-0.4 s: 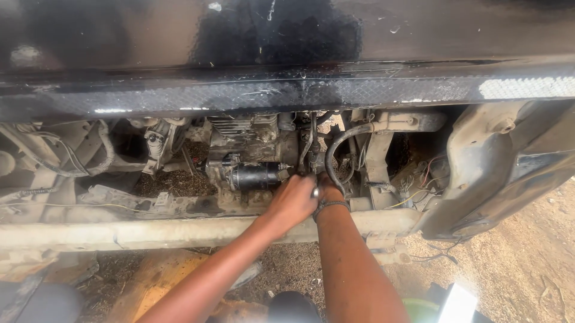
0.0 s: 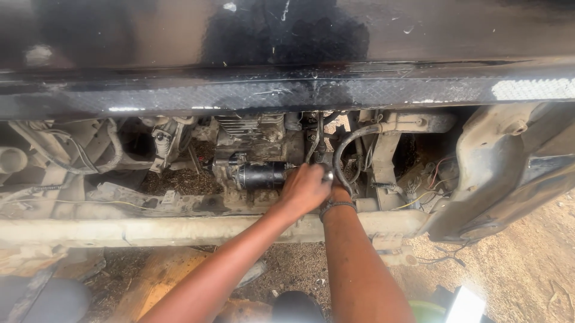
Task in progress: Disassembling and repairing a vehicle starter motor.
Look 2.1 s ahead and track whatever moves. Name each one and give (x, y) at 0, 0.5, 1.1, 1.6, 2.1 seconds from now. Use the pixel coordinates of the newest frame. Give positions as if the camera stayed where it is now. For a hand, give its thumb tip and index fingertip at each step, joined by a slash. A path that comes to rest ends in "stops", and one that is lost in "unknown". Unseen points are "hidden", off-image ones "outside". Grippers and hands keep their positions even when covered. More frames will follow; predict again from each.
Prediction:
metal socket wrench: (327, 177) (321, 156) (316, 153) (315, 157) (321, 177)
left hand: (324, 184)/(318, 188) (311, 165)/(316, 146) (325, 136)/(315, 115) (316, 156)/(313, 154) (322, 180)/(321, 179)
right hand: (310, 185)/(310, 187) (327, 161)/(308, 161) (328, 166)/(312, 167) (327, 169)/(310, 173) (327, 164)/(316, 167)

